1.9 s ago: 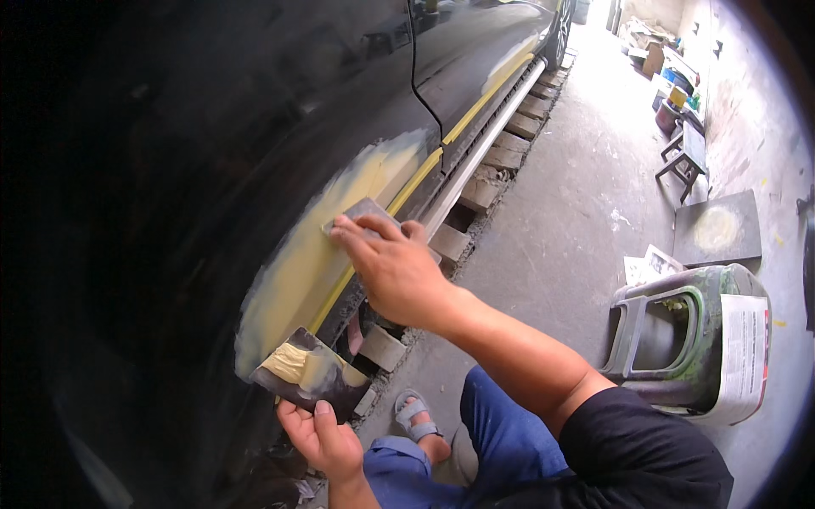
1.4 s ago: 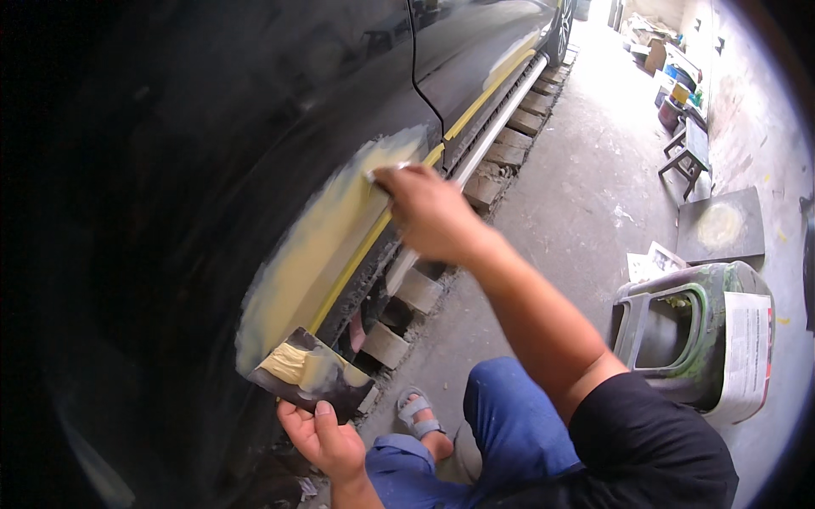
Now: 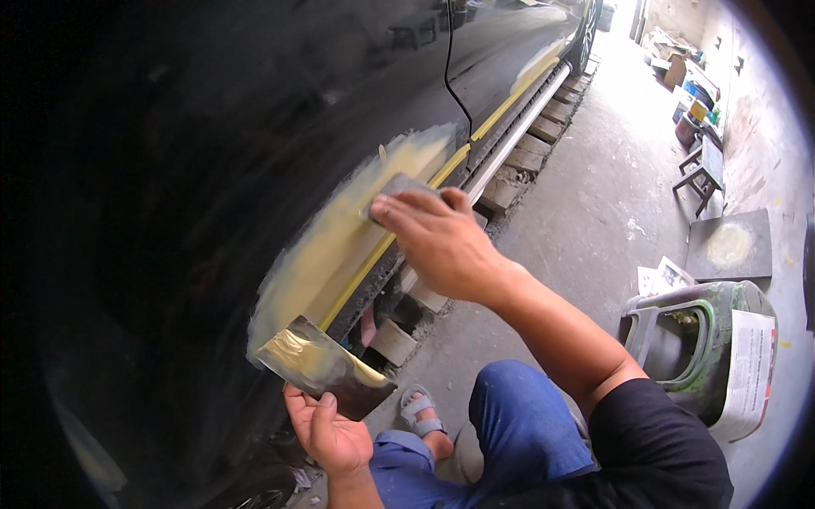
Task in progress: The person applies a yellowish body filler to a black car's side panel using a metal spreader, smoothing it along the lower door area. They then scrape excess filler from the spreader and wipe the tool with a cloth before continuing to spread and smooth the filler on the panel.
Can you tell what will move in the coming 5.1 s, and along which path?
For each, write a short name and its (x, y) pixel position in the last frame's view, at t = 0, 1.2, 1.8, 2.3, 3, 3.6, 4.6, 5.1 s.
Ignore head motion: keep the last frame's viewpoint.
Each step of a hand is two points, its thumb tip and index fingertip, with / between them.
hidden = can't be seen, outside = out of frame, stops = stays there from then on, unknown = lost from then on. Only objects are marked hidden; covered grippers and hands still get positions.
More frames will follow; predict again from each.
dark metal putty palette: (325, 370) (331, 364) (332, 364) (336, 363) (417, 351) (404, 352) (443, 377) (452, 344)
shiny metal spreader: (405, 199) (433, 212) (421, 207) (416, 219) (501, 356) (529, 353) (525, 363) (539, 272)
left hand: (328, 400)/(304, 360) (334, 395)/(308, 355) (336, 395)/(310, 355) (338, 395)/(313, 355) (404, 372)/(399, 332) (407, 384)/(377, 344) (437, 378)/(437, 334) (444, 366)/(428, 323)
right hand: (414, 240)/(381, 207) (437, 244)/(408, 216) (428, 243)/(396, 213) (424, 250)/(402, 219) (532, 352)/(505, 300) (549, 346)/(536, 291) (550, 378)/(525, 350) (550, 309)/(538, 266)

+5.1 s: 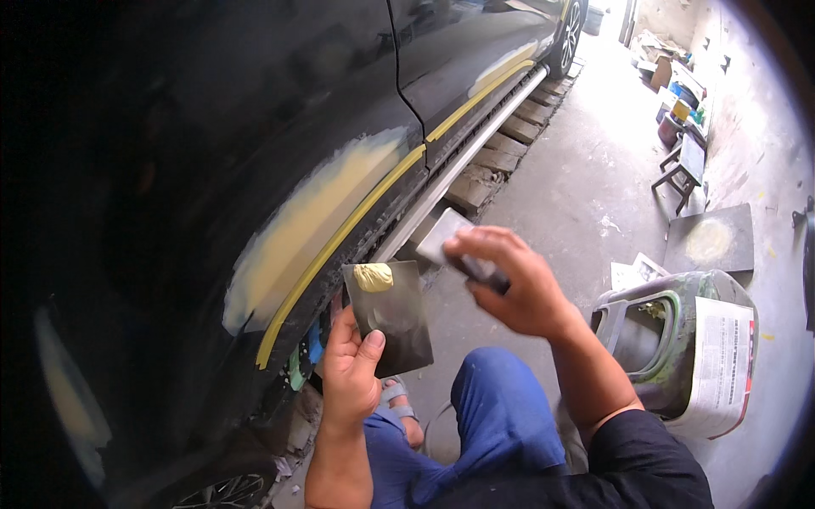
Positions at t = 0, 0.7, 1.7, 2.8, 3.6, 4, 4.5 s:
dark metal putty palette: (388, 316) (378, 279) (392, 279) (371, 276) (364, 268) (355, 273) (337, 281)
shiny metal spreader: (461, 251) (477, 207) (392, 140) (402, 136) (403, 155) (403, 153) (394, 162)
left hand: (380, 334)/(369, 297) (374, 304)/(363, 274) (385, 302)/(376, 269) (363, 297)/(353, 268) (360, 292)/(347, 259) (352, 295)/(338, 261) (334, 303)/(316, 270)
right hand: (477, 286)/(456, 243) (485, 233)/(473, 179) (403, 164)/(372, 138) (414, 166)/(394, 132) (416, 179)/(400, 144) (409, 182)/(396, 146) (402, 192)/(387, 153)

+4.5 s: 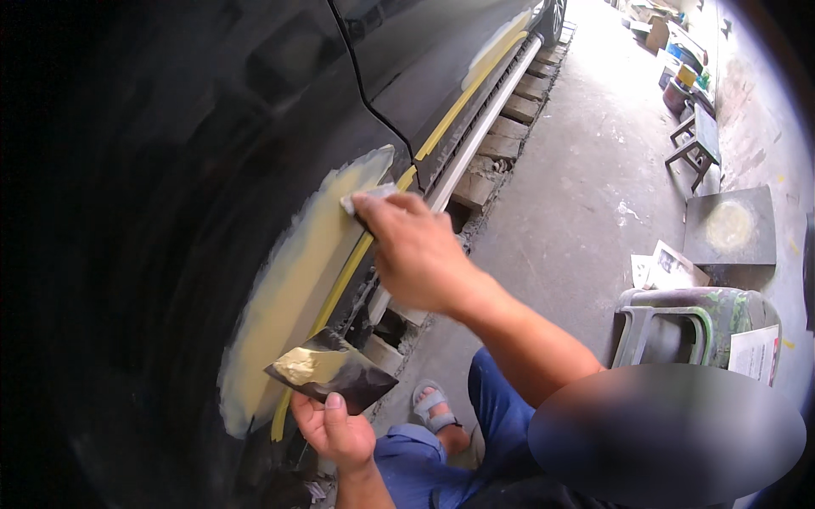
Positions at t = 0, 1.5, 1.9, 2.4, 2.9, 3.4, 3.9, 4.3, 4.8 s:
dark metal putty palette: (332, 372) (303, 382) (301, 391) (298, 387) (301, 386) (305, 381) (299, 387) (295, 389) (295, 392)
shiny metal spreader: (374, 207) (361, 258) (380, 191) (360, 259) (391, 164) (386, 184) (369, 219) (334, 299) (418, 184)
left hand: (335, 400)/(306, 363) (305, 407)/(271, 371) (302, 415)/(268, 380) (297, 411)/(266, 375) (302, 408)/(272, 373) (307, 407)/(277, 371) (302, 412)/(268, 376) (293, 412)/(264, 378) (295, 415)/(264, 383)
right hand: (391, 246)/(363, 197) (372, 307)/(333, 265) (395, 227)/(375, 174) (382, 310)/(346, 264) (401, 203)/(380, 155) (394, 224)/(376, 177) (378, 262)/(357, 215) (359, 347)/(324, 301) (428, 214)/(416, 171)

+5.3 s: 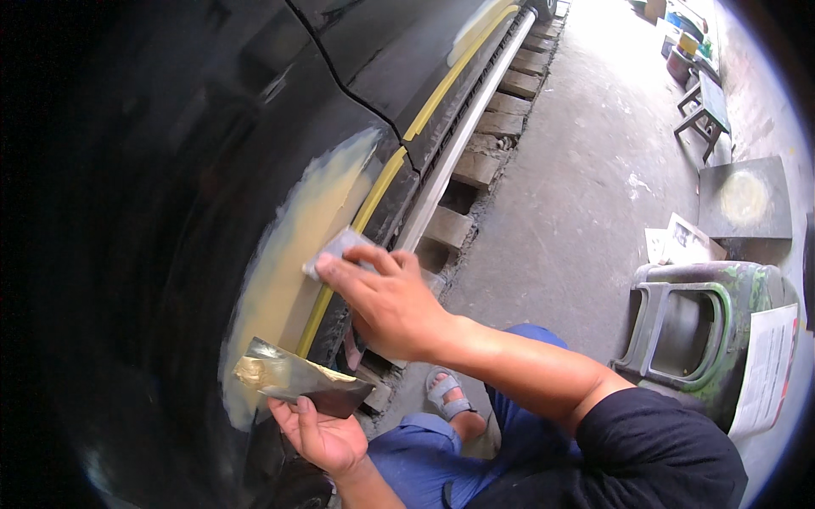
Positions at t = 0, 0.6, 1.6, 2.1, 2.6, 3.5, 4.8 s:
dark metal putty palette: (302, 379) (306, 385) (316, 383) (316, 383) hidden hidden (402, 366)
shiny metal spreader: (344, 256) (402, 153) (400, 165) (393, 172) (402, 157) (396, 167) (471, 380)
right hand: (362, 305)/(325, 263) (404, 185)/(399, 135) (410, 202)/(394, 156) (406, 211)/(386, 165) (412, 194)/(391, 152) (409, 204)/(393, 157) (463, 370)/(422, 322)

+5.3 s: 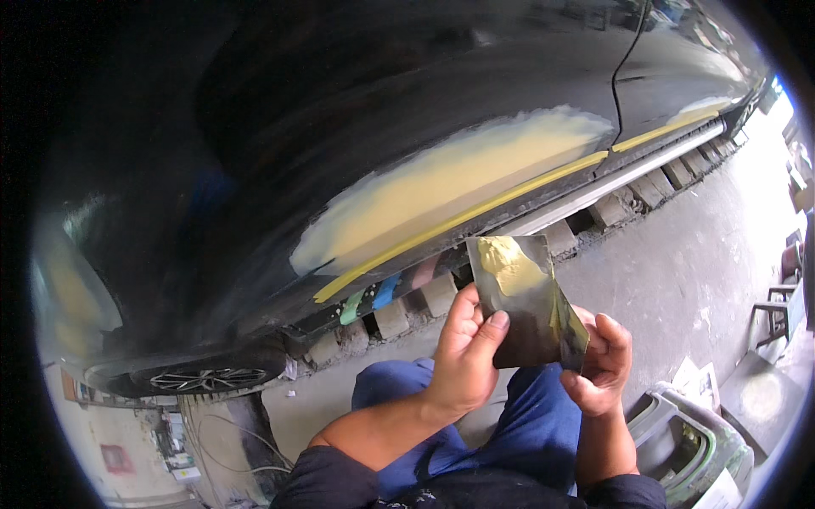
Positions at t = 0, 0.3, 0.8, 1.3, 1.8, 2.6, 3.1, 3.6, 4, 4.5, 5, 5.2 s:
dark metal putty palette: (516, 300) (519, 291) (548, 308) outside hidden hidden hidden hidden hidden hidden hidden hidden
shiny metal spreader: (569, 330) (567, 339) (592, 353) outside hidden hidden hidden hidden hidden hidden hidden hidden
left hand: (503, 313)/(502, 278) (501, 312)/(501, 271) (531, 321)/(542, 286) outside unknown
right hand: (555, 381)/(593, 314) (559, 358)/(575, 308) (588, 376)/(607, 338) outside/(680, 474) unknown

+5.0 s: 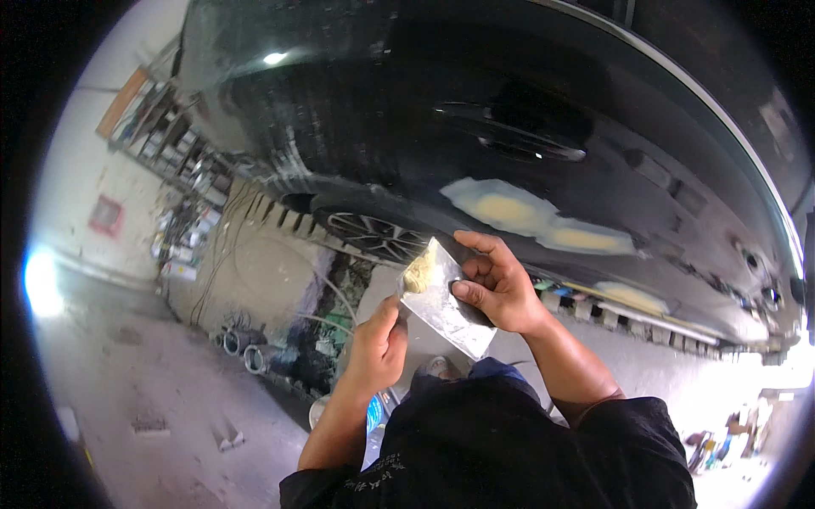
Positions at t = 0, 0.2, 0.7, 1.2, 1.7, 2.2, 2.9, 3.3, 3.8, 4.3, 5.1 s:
dark metal putty palette: (407, 290) (353, 313) (254, 355) (218, 346) (175, 293) (164, 264) (134, 247) (124, 229) (118, 235) (110, 247) hidden
shiny metal spreader: (448, 299) (388, 303) (215, 318) (194, 322) (194, 238) (172, 250) (133, 233) (133, 216) (134, 219) (121, 235) (109, 233)
left hand: (398, 326)/(408, 292) (348, 348)/(348, 316) (251, 368)/(243, 342) (217, 355)/(210, 336) (173, 298)/(171, 294) (162, 264)/(165, 262) (133, 245)/(132, 249) (125, 228)/(121, 232) (118, 233)/(115, 239) (111, 246)/(108, 248) (117, 244)/(116, 242)
right hand: (454, 293)/(456, 239) (395, 296)/(382, 244) (236, 313)/(199, 300) (210, 315)/(191, 324) (195, 233)/(189, 214) (169, 253)/(171, 248) (138, 232)/(131, 222) (140, 214)/(129, 211) (133, 214)/(135, 209) (119, 233)/(121, 225) (109, 229)/(108, 227)

